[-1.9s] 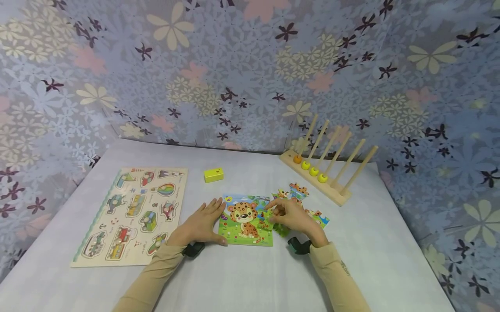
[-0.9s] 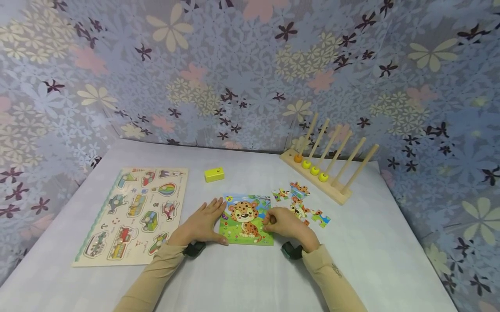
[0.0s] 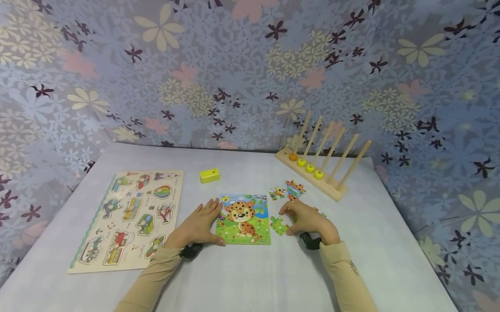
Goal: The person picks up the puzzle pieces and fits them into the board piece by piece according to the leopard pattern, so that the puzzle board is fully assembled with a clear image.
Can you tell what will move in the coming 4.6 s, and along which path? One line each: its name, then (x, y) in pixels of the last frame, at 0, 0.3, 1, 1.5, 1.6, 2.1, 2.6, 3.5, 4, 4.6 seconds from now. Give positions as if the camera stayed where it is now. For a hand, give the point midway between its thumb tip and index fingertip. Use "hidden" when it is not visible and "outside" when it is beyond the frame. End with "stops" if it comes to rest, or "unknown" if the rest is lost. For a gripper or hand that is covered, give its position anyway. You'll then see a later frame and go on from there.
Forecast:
green grass corner puzzle piece: (278, 225) (278, 225) (276, 217) (236, 219) (230, 226) (226, 231) (227, 235) stops
puzzle piece with leopard muzzle: (295, 207) (295, 207) (295, 207) (295, 207) (295, 207) (295, 207) (295, 207) (295, 208) (295, 205) (270, 196)
right hand: (289, 223) (288, 223) (286, 213) (246, 209) (239, 215) (234, 223) (268, 206) (299, 207) (302, 204) (277, 191)

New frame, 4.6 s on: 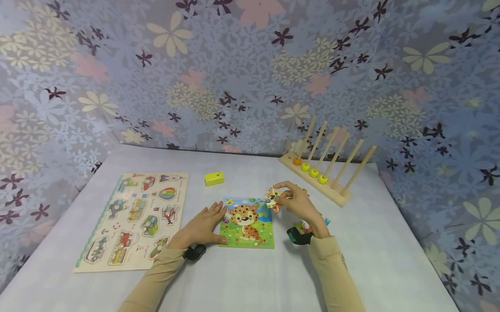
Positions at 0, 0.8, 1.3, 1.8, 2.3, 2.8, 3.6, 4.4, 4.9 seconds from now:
puzzle piece with leopard muzzle: (273, 199) (248, 220) stops
puzzle piece with leopard cheek and flowers: (281, 197) (281, 197) (281, 197) (281, 197) (279, 199) (281, 201) (260, 200) (238, 214) (236, 214)
right hand: (281, 195) (257, 211) (254, 215) (259, 204) (284, 197) (285, 199) (268, 195) (247, 211) (246, 211)

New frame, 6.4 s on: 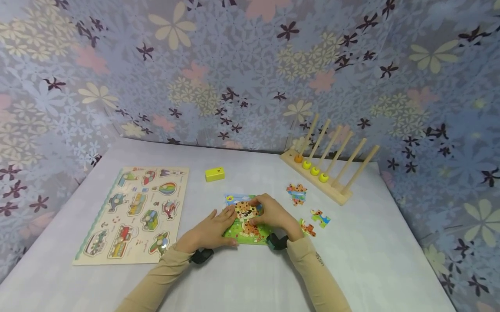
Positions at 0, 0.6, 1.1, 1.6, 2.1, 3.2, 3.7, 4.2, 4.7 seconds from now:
right hand: (255, 212) (254, 212) (256, 210) (249, 211) (249, 212) (263, 198) (301, 192) (296, 184) (297, 184)

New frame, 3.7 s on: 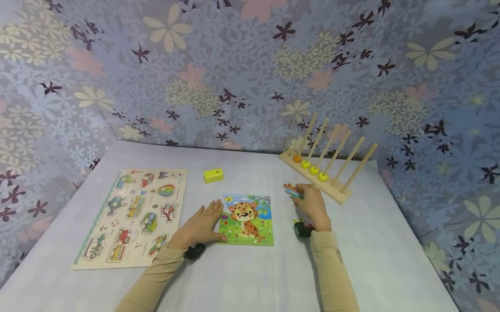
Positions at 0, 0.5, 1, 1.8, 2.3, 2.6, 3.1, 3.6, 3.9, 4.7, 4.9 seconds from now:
puzzle piece with spotted leopard forehead: (294, 188) (293, 185) (294, 185) (305, 184) (258, 198) (248, 203) stops
right hand: (300, 192) (295, 184) (297, 184) (305, 183) (269, 190) (256, 198) (255, 199) (254, 199) (253, 200) (284, 185) (302, 189)

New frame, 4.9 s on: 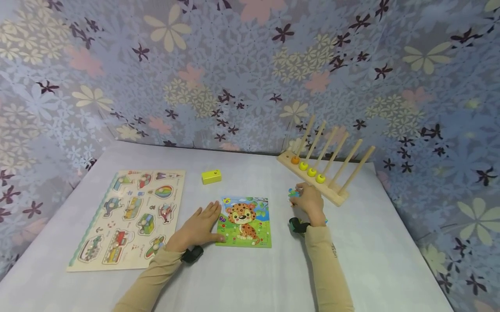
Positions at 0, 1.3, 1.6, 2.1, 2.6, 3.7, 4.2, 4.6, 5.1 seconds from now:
blue corner puzzle piece with foliage: (295, 194) (269, 198) (265, 195) (265, 197) (262, 198) (258, 203) (258, 202) (259, 204) (262, 204)
right hand: (299, 191) (274, 186) (275, 189) (272, 190) (271, 195) (263, 204) (263, 205) (269, 204) (300, 187)

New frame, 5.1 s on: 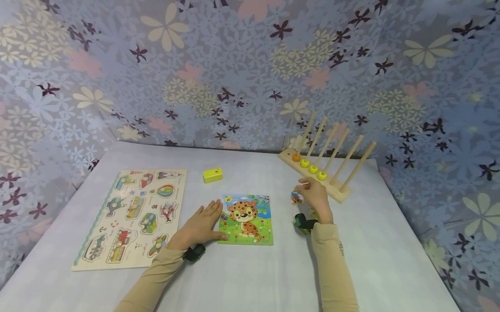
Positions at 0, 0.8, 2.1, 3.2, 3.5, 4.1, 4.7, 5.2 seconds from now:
blue corner puzzle piece with leopard ear: (297, 198) (295, 193) (261, 203) (232, 201) stops
right hand: (302, 184) (297, 192) (268, 198) (235, 199) (235, 200) (238, 196) (320, 197) (323, 212)

